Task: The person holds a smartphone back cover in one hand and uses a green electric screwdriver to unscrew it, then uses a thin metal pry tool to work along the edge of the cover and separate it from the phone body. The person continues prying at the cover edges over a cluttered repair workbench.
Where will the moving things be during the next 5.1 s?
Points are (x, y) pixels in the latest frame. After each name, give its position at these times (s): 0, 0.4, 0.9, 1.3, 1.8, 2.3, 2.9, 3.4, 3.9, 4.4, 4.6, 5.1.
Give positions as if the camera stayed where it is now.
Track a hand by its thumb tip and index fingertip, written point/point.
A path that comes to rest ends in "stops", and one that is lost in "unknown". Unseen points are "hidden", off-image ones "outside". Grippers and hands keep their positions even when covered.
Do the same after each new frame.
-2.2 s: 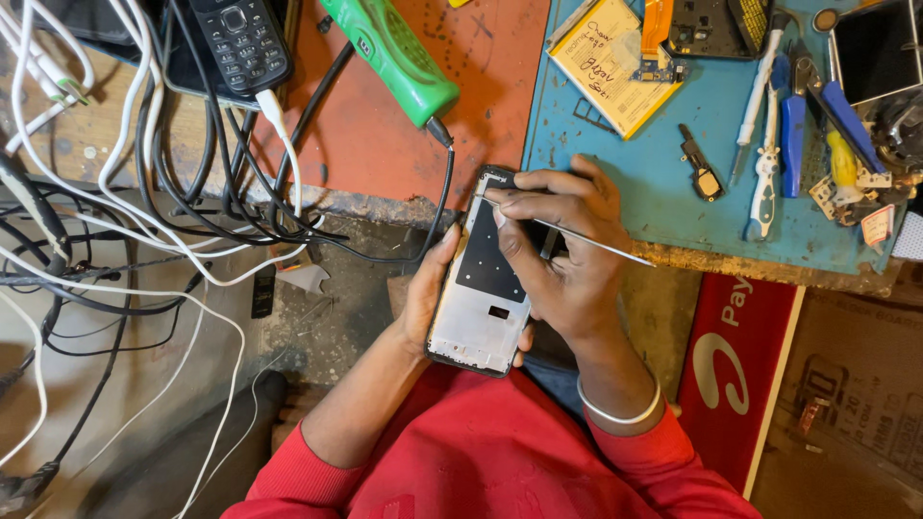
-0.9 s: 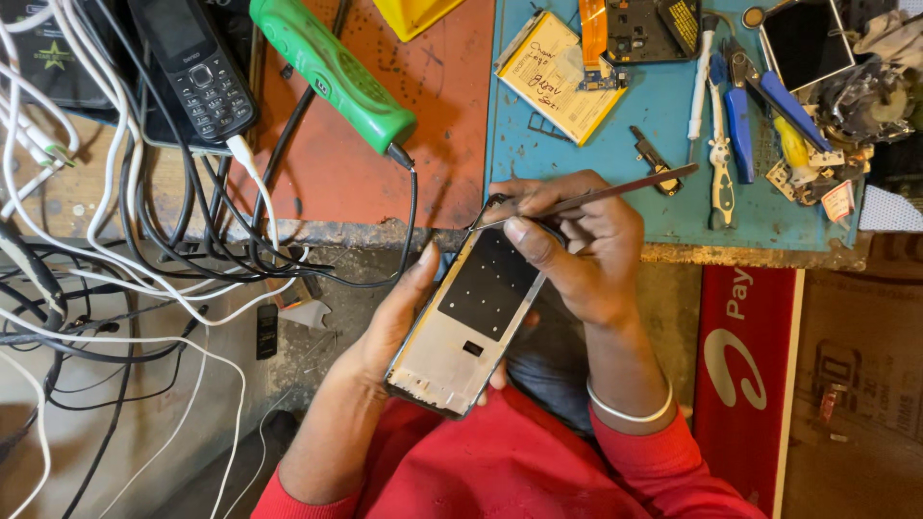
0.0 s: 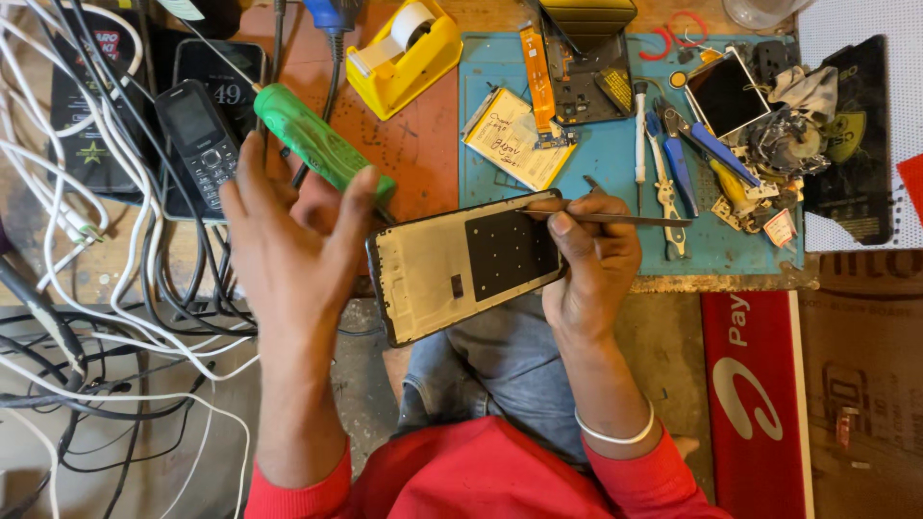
smartphone chassis with black patch: (469, 264) (479, 260) (477, 259) (458, 255) (449, 249) (373, 204) (366, 196) (359, 197) stops
thin metal pry tool: (606, 218) (612, 218) (613, 220) (602, 222) (597, 231) (604, 252) (551, 288) (528, 294) (563, 273) (652, 122) (697, 151) (567, 266)
green electric screwdriver: (323, 144) (296, 158) (304, 145) (295, 96) (288, 106) stops
left hand: (369, 185)/(257, 142) (370, 200)/(297, 132) (322, 219)/(305, 132) (316, 173)/(285, 95) (281, 358)/(277, 183) (246, 225)/(289, 104) (224, 189)/(338, 123) (224, 187)/(335, 124) (224, 190)/(334, 114) (220, 190)/(334, 116) (220, 190)/(333, 114) (239, 182)/(341, 125)
right hand: (560, 219)/(580, 207) (567, 218)/(587, 204) (564, 221)/(585, 208) (547, 222)/(567, 211) (539, 222)/(557, 210) (544, 242)/(557, 229) (505, 258)/(510, 239) (488, 276)/(498, 250) (525, 237)/(534, 223) (629, 75)/(645, 60) (657, 108)/(673, 87) (520, 242)/(522, 218)

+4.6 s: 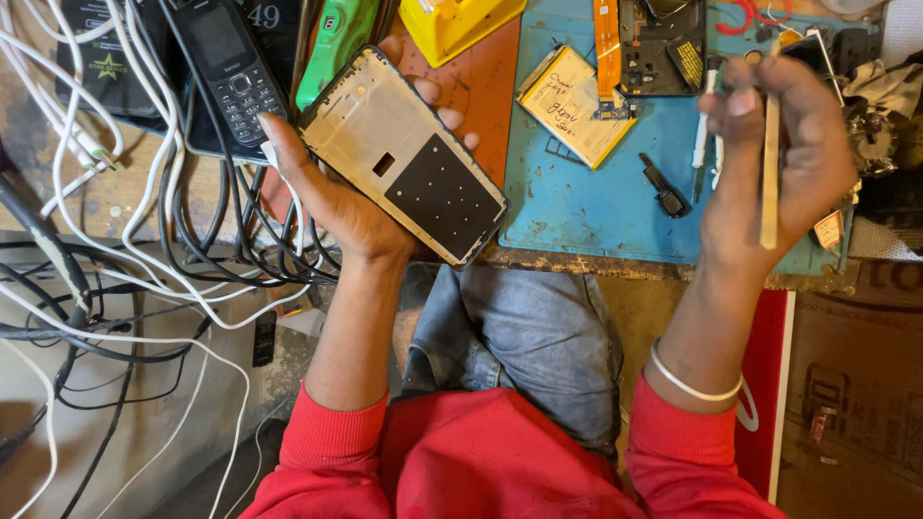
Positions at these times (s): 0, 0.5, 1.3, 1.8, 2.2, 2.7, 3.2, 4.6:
smartphone chassis with black patch: (401, 156) (401, 153) (460, 137) (459, 134) (461, 136) (402, 139) (323, 133) (466, 130)
thin metal pry tool: (772, 144) (612, 251) (609, 258) (607, 258) (561, 279) (553, 283) (604, 272) (640, 237)
left hand: (255, 130)/(383, 58) (279, 123)/(390, 72) (428, 102)/(389, 77) (431, 106)/(390, 72) (401, 166)/(399, 63) (289, 126)/(407, 68) (198, 156)/(317, 71) (376, 94)/(482, 70)
right hand: (739, 93)/(757, 72) (564, 221)/(570, 196) (571, 216)/(573, 187) (558, 232)/(573, 193) (516, 256)/(543, 236) (544, 253)/(559, 224) (552, 242)/(563, 215) (568, 230)/(603, 219)

